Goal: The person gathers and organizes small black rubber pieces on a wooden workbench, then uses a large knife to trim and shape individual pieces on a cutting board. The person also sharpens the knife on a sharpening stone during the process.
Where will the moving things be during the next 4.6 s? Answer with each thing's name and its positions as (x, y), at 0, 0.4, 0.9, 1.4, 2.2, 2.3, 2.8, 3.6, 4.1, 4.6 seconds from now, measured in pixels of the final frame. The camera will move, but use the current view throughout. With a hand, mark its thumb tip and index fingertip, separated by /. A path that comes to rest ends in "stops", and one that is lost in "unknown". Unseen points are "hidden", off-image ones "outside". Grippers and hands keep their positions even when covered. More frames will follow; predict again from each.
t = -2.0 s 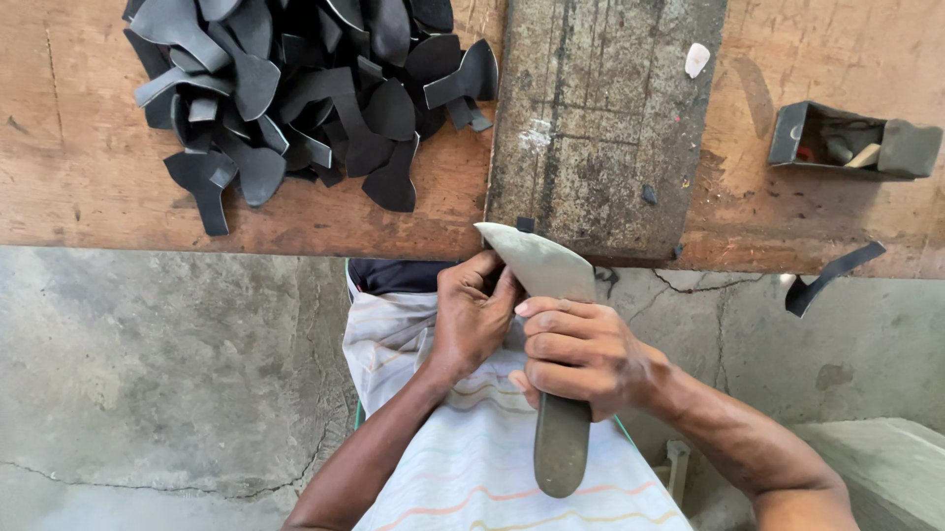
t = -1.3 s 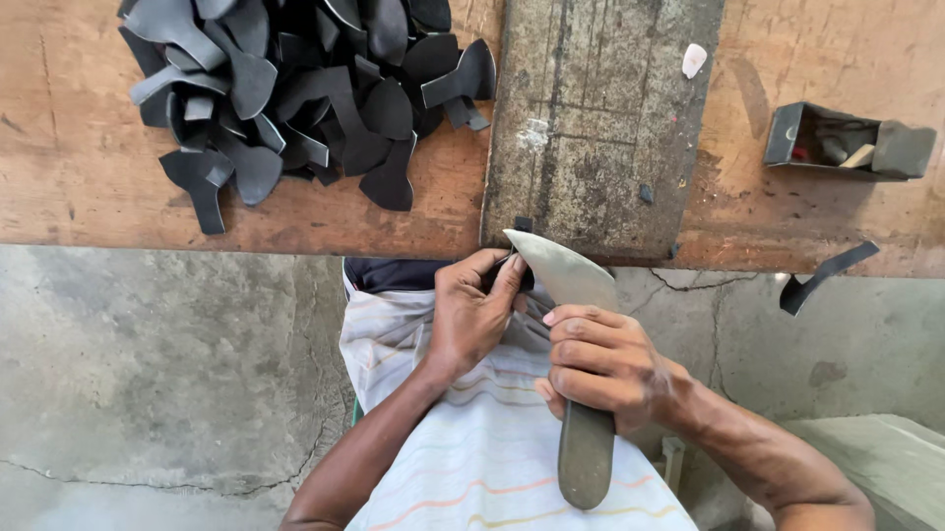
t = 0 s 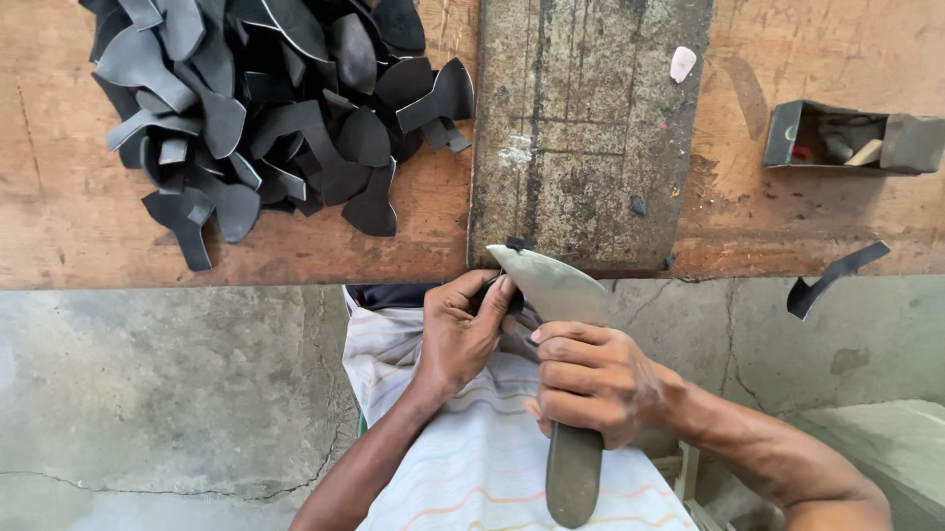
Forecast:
large curved-blade knife: (573, 357) (522, 338) (564, 354) (532, 342) (568, 246) (604, 243) (589, 368) (528, 339) (551, 348) (562, 354)
right hand: (532, 406)/(556, 398) (496, 400)/(496, 385) (526, 410)/(530, 390) (507, 403)/(512, 384) (521, 307)/(535, 293) (544, 296)/(569, 290) (539, 416)/(566, 407) (495, 397)/(510, 379) (509, 402)/(535, 386) (516, 407)/(534, 394)

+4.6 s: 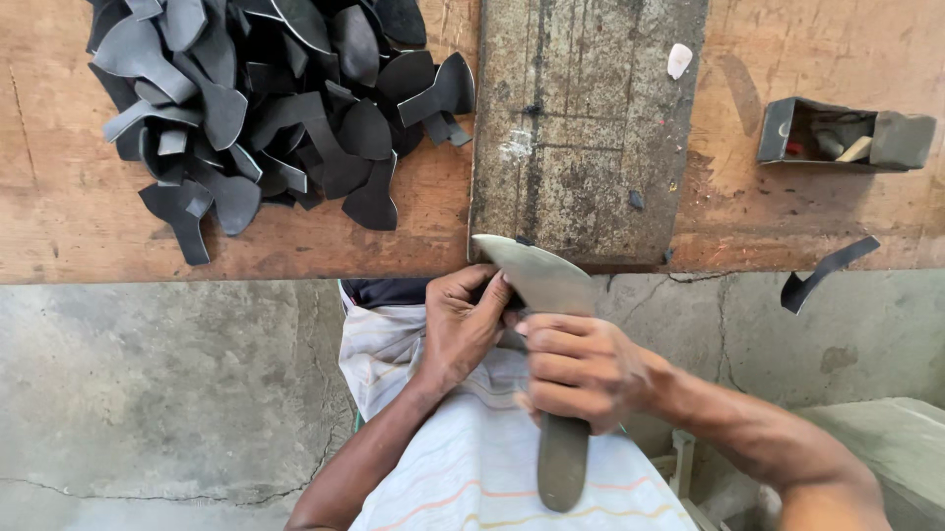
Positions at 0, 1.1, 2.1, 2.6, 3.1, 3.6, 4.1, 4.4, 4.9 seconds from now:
large curved-blade knife: (561, 348) (533, 248) (570, 355) (518, 337) (575, 355) (541, 343) (516, 333) (582, 350) (536, 333)
left hand: (510, 274)/(521, 289) (506, 280)/(520, 285) (515, 280)/(525, 298) (507, 299)/(514, 302) (512, 277)/(523, 291) (504, 286)/(518, 298) (505, 295)/(511, 301) (508, 281)/(519, 301) (501, 287)/(513, 297)
right hand: (516, 402)/(534, 388) (483, 328)/(509, 312) (527, 415)/(549, 396) (501, 402)/(490, 386) (537, 414)/(558, 395) (511, 409)/(524, 392) (504, 401)/(503, 384) (534, 405)/(561, 391) (507, 399)/(526, 380)

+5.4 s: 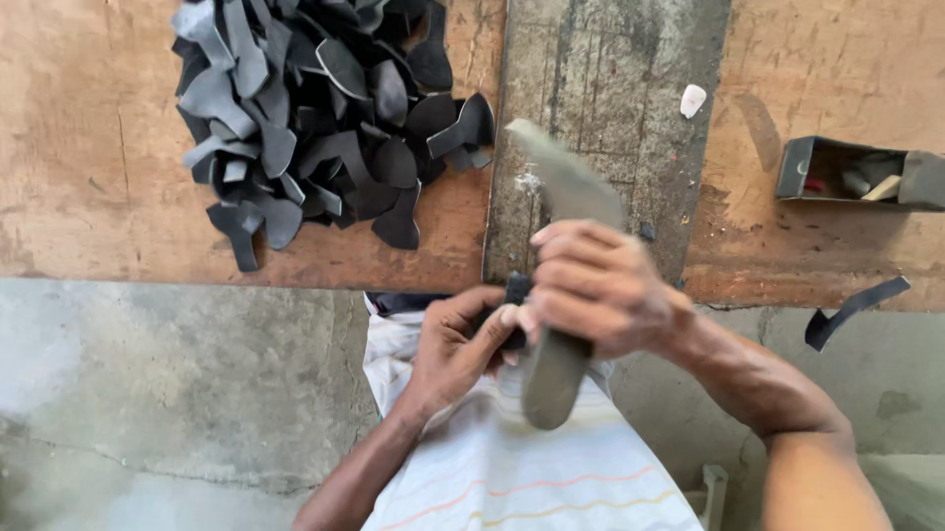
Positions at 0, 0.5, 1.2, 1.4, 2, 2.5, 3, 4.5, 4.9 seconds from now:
large curved-blade knife: (576, 254) (630, 232) (614, 322) (588, 359) (586, 382) (580, 352) (589, 353) (595, 359) (593, 280)
black paddle-shaped rubber piece: (517, 302) (544, 272) (527, 268) (526, 296) (547, 290) (548, 284) (557, 279) (550, 281) (547, 256)
left hand: (510, 311)/(521, 307) (551, 274)/(557, 259) (537, 259)/(520, 256) (540, 288)/(529, 266) (529, 319)/(545, 291) (522, 303)/(541, 272) (533, 300)/(553, 273) (529, 305)/(549, 276) (538, 322)/(554, 277)
right hand: (516, 313)/(537, 304) (575, 260)/(583, 241) (551, 379)/(571, 355) (532, 421)/(549, 393) (525, 439)/(549, 412) (517, 405)/(545, 382) (527, 399)/(558, 386) (535, 399)/(563, 392) (535, 318)/(559, 311)

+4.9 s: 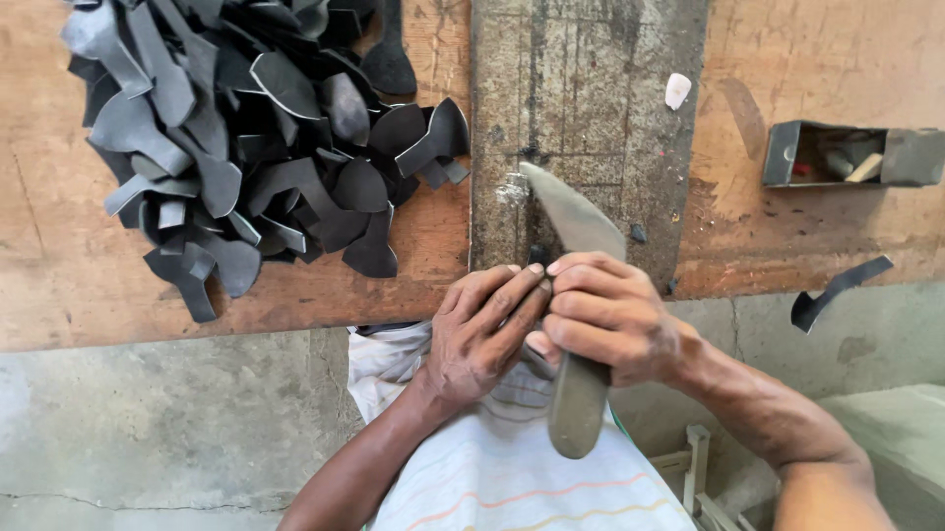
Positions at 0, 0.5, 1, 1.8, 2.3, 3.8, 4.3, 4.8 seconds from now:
large curved-blade knife: (586, 289) (795, 295) (806, 332) (612, 351) (591, 340) (728, 311) (594, 346) (595, 348)
black paddle-shaped rubber piece: (537, 271) (549, 257) (549, 256) (528, 236) (519, 229) (547, 246) (525, 227) (526, 231)
left hand: (529, 332)/(542, 285) (579, 271)/(537, 162) (626, 361)/(689, 329) (539, 304)/(540, 244) (520, 300)/(538, 238) (529, 235)/(535, 205) (531, 308)/(544, 247) (526, 307)/(546, 249)
right hand: (528, 334)/(553, 325) (704, 299)/(722, 303) (726, 340)/(742, 345) (545, 406)/(576, 388) (530, 389)/(561, 374) (756, 354)/(708, 339) (529, 401)/(558, 381) (529, 400)/(561, 384)

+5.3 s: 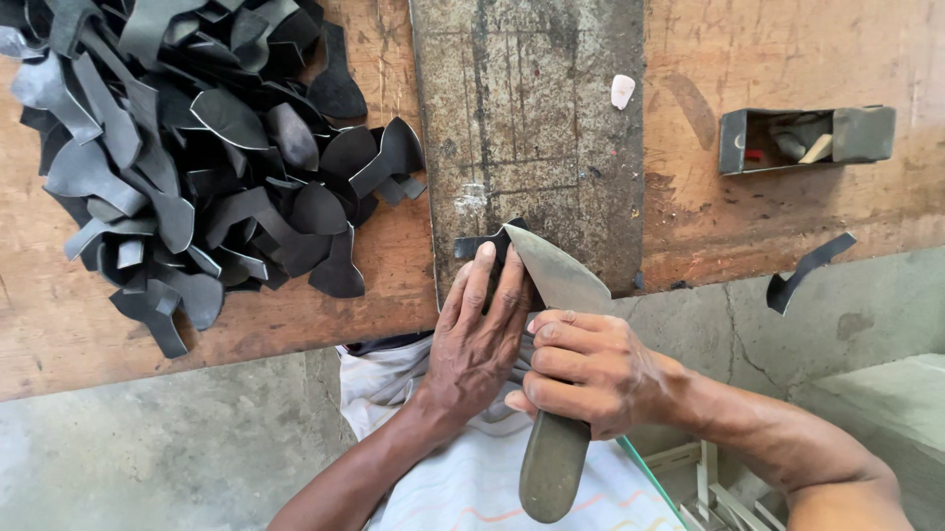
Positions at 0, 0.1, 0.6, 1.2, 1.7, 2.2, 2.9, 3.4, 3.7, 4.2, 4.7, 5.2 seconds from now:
large curved-blade knife: (567, 348) (565, 346) (535, 326) (561, 334) (579, 332) (896, 326) (871, 246) (906, 217) (886, 199) (932, 173) (779, 266) (731, 251)
black paddle-shaped rubber piece: (496, 245) (492, 246) (491, 255) (492, 256) (478, 254) (494, 242) stops
open box with sharpening stone on top: (806, 139) (806, 139) (806, 139) (806, 139) (806, 139) (806, 139) (725, 195) stops
left hand: (514, 323)/(525, 269) (515, 326)/(526, 277) (520, 340)/(524, 288) (518, 333)/(522, 286) (515, 330)/(518, 271) (666, 240)/(695, 143) (635, 259)/(660, 176) (632, 257)/(656, 177) (627, 263)/(654, 180) (633, 254)/(657, 173) (629, 261)/(651, 174) (623, 264)/(649, 178)
right hand: (515, 403)/(545, 388) (512, 402)/(541, 385) (493, 390)/(518, 366) (515, 394)/(541, 374) (535, 417)/(552, 364) outside/(882, 312) outside/(896, 244) outside/(911, 240) outside/(906, 228) outside/(912, 195) (686, 288)/(727, 277) (656, 288)/(691, 271)

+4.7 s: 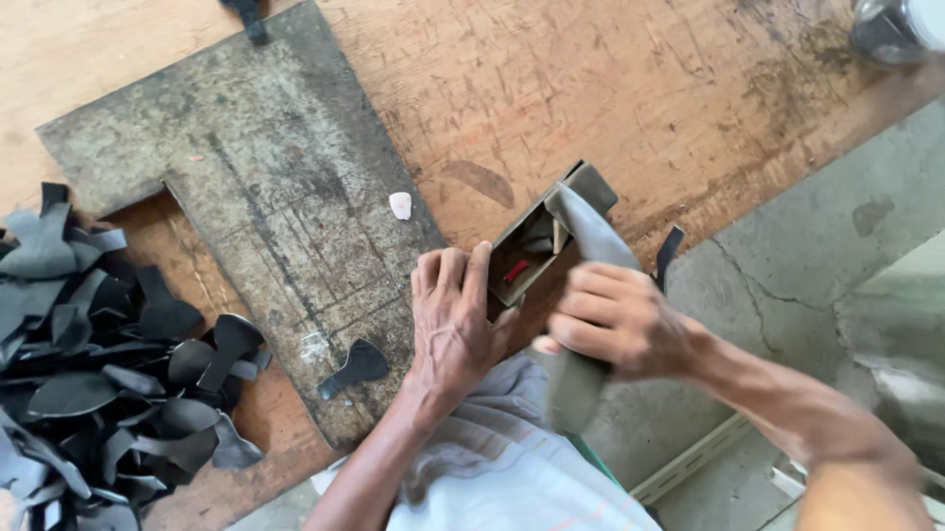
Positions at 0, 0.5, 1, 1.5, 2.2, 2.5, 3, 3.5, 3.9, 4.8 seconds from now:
large curved-blade knife: (595, 299) (563, 293) (723, 288) (709, 252) (564, 267) (552, 295) (470, 453) (441, 440) (437, 438) (430, 430)
black paddle-shaped rubber piece: (357, 369) (357, 369) (357, 369) (357, 369) (357, 369) (357, 369) (360, 387) (368, 368) (370, 364) (388, 362)
left hand: (512, 314)/(484, 241) (507, 318)/(485, 244) (508, 315)/(483, 243) (509, 312)/(482, 241) (520, 306)/(487, 236) (486, 354)/(448, 304) (375, 403)/(364, 376) (418, 412)/(399, 370) (427, 407)/(403, 360) (445, 418)/(431, 376)
right hand: (524, 350)/(553, 329) (512, 351)/(532, 326) (813, 242)/(752, 274) (798, 216)/(740, 242) (509, 334)/(534, 294) (501, 392)/(522, 334) outside/(452, 506) (428, 528)/(426, 493) (427, 529)/(426, 478) (401, 492)/(421, 468)

